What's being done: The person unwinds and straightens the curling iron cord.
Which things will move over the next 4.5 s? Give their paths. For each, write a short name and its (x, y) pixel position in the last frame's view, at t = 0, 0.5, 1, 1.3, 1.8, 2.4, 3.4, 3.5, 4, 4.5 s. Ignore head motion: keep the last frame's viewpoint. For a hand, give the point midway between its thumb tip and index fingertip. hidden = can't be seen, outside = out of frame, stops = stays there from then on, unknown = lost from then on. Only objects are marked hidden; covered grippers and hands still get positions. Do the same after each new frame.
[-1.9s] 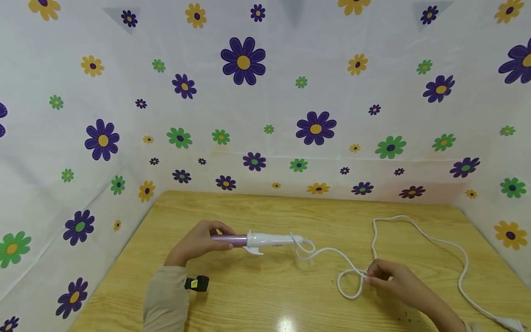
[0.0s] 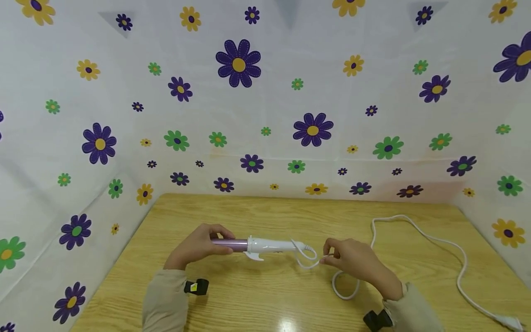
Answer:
white and purple curling iron with cord: (254, 245) (254, 246) (249, 247) (243, 247) (240, 248) (240, 250) (237, 258) (237, 259) (220, 249) (203, 242)
left hand: (236, 243) (238, 244) (233, 245) (228, 245) (225, 247) (224, 247) (249, 256) (248, 258) (232, 251) (220, 239)
right hand: (322, 255) (319, 242) (341, 239) (363, 242) (377, 257) (377, 251) (359, 258) (356, 253) (351, 251) (365, 245)

